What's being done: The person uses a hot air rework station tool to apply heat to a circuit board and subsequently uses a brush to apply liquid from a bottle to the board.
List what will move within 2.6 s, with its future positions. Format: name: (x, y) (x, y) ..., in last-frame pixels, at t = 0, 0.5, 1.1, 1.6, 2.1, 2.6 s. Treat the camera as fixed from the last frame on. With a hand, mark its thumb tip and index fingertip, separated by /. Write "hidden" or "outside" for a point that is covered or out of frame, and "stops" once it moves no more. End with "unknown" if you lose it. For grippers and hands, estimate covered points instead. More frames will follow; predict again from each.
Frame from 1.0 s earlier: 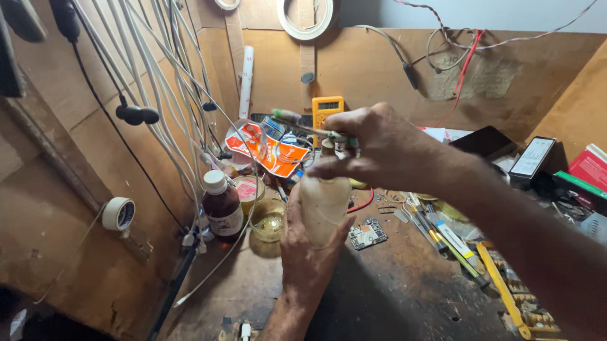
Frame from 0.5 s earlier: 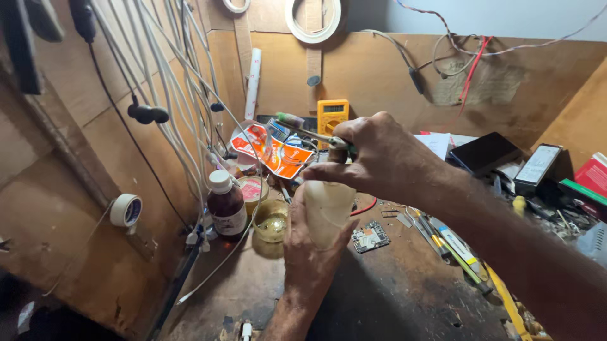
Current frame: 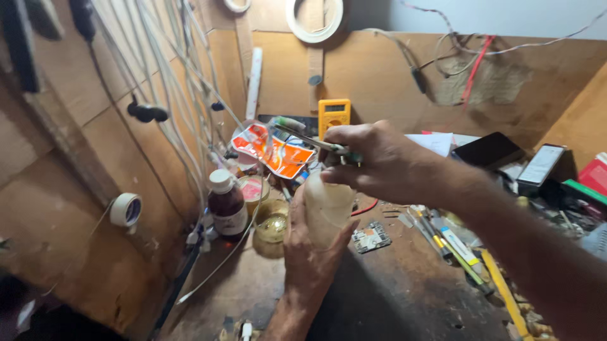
translucent plastic bottle: (328, 207) (330, 209) (335, 201) (432, 106) (416, 120) (412, 117)
green and white toothbrush: (318, 142) (323, 146) (337, 130) (464, 33) (437, 51) (441, 51)
left hand: (355, 225)/(306, 183) (356, 224)/(307, 183) (360, 224)/(307, 183) (354, 223)/(322, 189) (351, 219)/(325, 190) (351, 218)/(329, 190)
right hand: (313, 182)/(326, 157) (317, 183)/(336, 160) (333, 157)/(350, 149) (443, 58)/(468, 59) (420, 72)/(435, 78) (421, 85)/(443, 69)

